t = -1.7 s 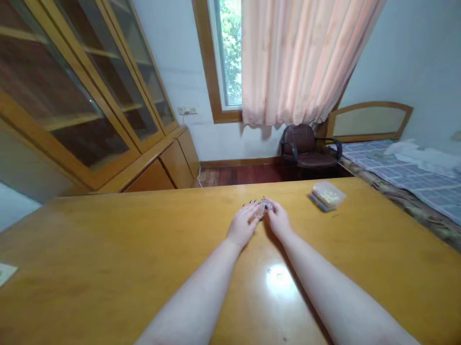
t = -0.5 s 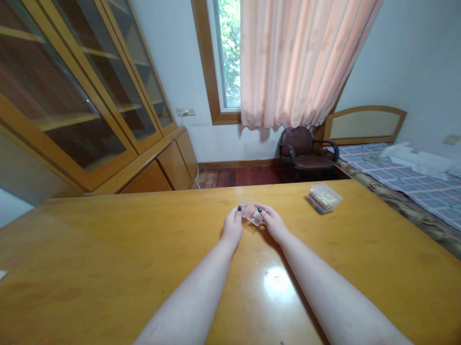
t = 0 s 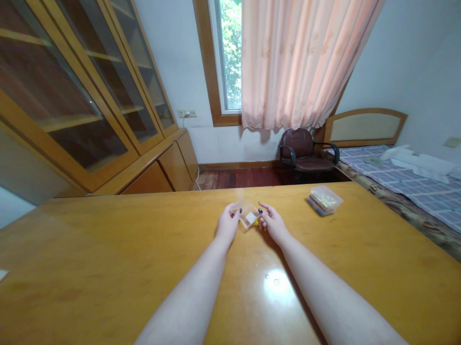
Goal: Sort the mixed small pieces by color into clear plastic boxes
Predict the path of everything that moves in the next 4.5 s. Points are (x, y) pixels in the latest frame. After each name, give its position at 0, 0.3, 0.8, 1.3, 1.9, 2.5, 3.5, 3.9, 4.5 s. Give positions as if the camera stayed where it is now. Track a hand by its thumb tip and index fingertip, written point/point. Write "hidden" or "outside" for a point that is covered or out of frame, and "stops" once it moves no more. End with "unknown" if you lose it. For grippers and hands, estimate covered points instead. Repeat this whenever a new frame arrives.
small clear plastic box with white label: (248, 216) (234, 217) (231, 216) (221, 201) stops
clear plastic box for pale yellow pieces: (326, 197) (326, 197) (326, 197) (326, 197) (326, 196) (275, 202) (262, 219) stops
left hand: (239, 212)/(238, 205) (227, 211)/(224, 202) (254, 236)/(245, 221) (239, 219)/(232, 206) (239, 218)/(231, 206) (240, 213)/(234, 202) (260, 224)/(266, 215) (260, 221)/(266, 215) (257, 222)/(261, 220)
right hand: (259, 211)/(259, 204) (261, 209)/(261, 205) (261, 210)/(260, 205) (279, 200)/(281, 193) (322, 201)/(343, 194) (275, 210)/(290, 193) (261, 219)/(263, 217) (262, 216)/(265, 216) (261, 215)/(264, 218)

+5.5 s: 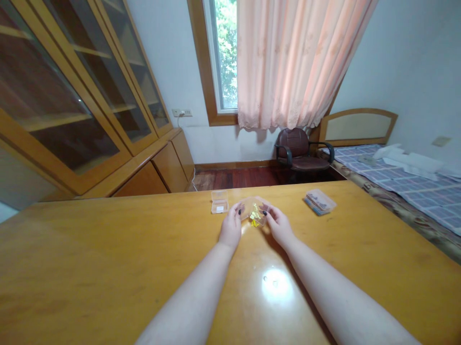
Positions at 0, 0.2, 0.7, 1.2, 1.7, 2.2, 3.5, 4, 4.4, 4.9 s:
small clear plastic box with white label: (220, 203) (220, 203) (220, 203) (220, 203) (220, 203) (220, 203) (218, 201) (227, 201) stops
clear plastic box for pale yellow pieces: (254, 210) (256, 208) (256, 206) (256, 208) (257, 209) (254, 217) (257, 198) (250, 198) stops
left hand: (238, 213)/(241, 204) (243, 217)/(246, 205) (242, 219)/(248, 205) (240, 222)/(248, 205) (250, 218)/(251, 204) (240, 211)/(246, 208) (226, 206)/(228, 200) (241, 218)/(234, 206) (243, 217)/(236, 206) (238, 217)/(232, 206)
right hand: (264, 213)/(261, 206) (266, 212)/(262, 204) (266, 214)/(261, 206) (265, 216)/(261, 207) (263, 212)/(261, 205) (265, 210)/(262, 206) (266, 212)/(265, 211) (259, 209)/(258, 207) (259, 209)/(254, 204) (256, 212)/(253, 201)

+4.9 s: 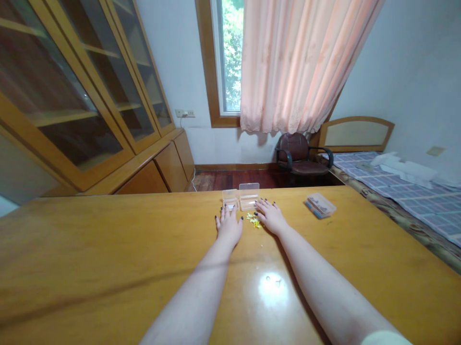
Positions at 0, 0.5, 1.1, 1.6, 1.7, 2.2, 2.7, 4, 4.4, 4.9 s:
clear plastic box for brown pieces: (320, 204) (320, 204) (320, 204) (320, 204) (320, 204) (320, 204) (317, 201) (320, 201) (279, 202) (264, 221)
bunch of small yellow pieces: (254, 220) (254, 220) (257, 226) (255, 225) (257, 225) (255, 226) (261, 228) (265, 234) stops
bunch of small dark brown pieces: hidden hidden hidden hidden hidden hidden hidden hidden (276, 205) (262, 225)
left hand: (240, 218)/(234, 207) (241, 216)/(240, 205) (257, 230)/(259, 217) (255, 229)/(257, 218) (255, 227)/(258, 219) (254, 229)/(256, 215) (266, 239)/(264, 218) (266, 241)/(271, 229) (261, 230)/(266, 226) (263, 228)/(266, 218)
right hand: (257, 214)/(254, 203) (263, 207)/(264, 199) (261, 225)/(258, 217) (259, 228)/(255, 217) (259, 226)/(256, 216) (256, 229)/(253, 214) (307, 203)/(319, 195) (314, 203)/(329, 199) (283, 210)/(289, 198) (266, 225)/(266, 209)

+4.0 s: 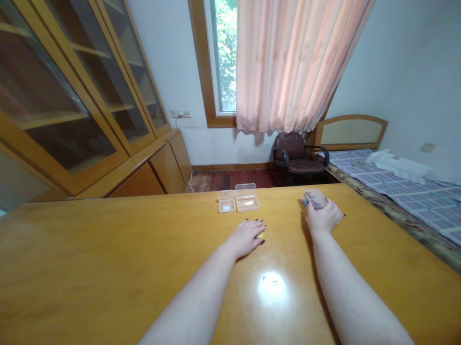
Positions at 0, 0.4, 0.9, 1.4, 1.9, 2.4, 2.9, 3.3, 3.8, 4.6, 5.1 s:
clear plastic box for brown pieces: (316, 199) (276, 202) (260, 221) (262, 222) (257, 223) (259, 214) (260, 215) (261, 213) (260, 213) (261, 211) (251, 211)
bunch of small dark brown pieces: hidden (272, 205) (258, 225) (261, 224) (257, 223) (261, 217) (261, 218) (259, 224) stops
left hand: (263, 241)/(267, 229) (258, 230)/(263, 226) (259, 228)/(263, 218) (256, 223)/(261, 219) (249, 218)/(255, 216) (243, 216)/(248, 211) (245, 221)/(249, 206) (246, 228)/(252, 207) (245, 227)/(252, 209) (249, 220)/(250, 207) (239, 210)/(243, 211)
right hand: (310, 202)/(324, 198) (279, 209)/(285, 198) (263, 225)/(262, 209) (262, 222)/(262, 211) (262, 223)/(263, 210) (269, 219)/(268, 203) (267, 218)/(264, 207) (267, 222)/(262, 211) (268, 222)/(263, 211) (272, 209)/(271, 206) (266, 217)/(264, 204)

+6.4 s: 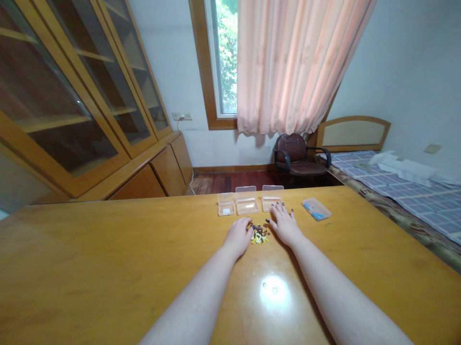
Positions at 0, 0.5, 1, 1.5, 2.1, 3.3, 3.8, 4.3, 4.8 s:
left hand: (251, 228)/(254, 221) (251, 228)/(253, 221) (250, 226)/(249, 211) (248, 225)/(244, 211) (250, 226)/(246, 211) (239, 219)/(230, 208) (247, 225)/(244, 211) (246, 223)/(243, 210) (255, 235)/(258, 222)

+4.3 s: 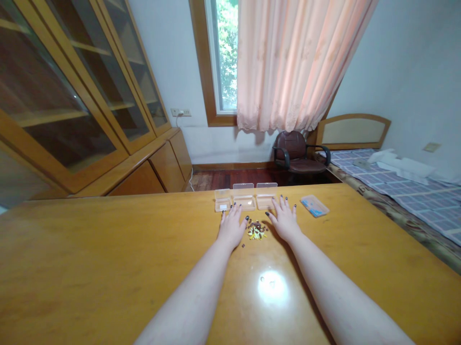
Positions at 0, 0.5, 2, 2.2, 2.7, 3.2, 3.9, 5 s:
clear plastic box with blue pieces: (314, 206) (312, 203) (258, 223) (258, 222) (257, 222) (259, 221) (258, 222) (254, 223)
left hand: (244, 219)/(241, 206) (254, 231)/(256, 218) (251, 221)/(257, 217) (251, 221)/(256, 218) (250, 220)/(257, 216) (251, 221)/(257, 217) (249, 220)/(255, 217) (243, 214)/(250, 211)
right hand: (270, 211)/(274, 199) (309, 207)/(324, 202) (258, 219)/(258, 214) (258, 218)/(258, 216) (258, 218)/(258, 214) (258, 219)/(260, 215) (257, 218)/(259, 216) (258, 221)/(261, 212)

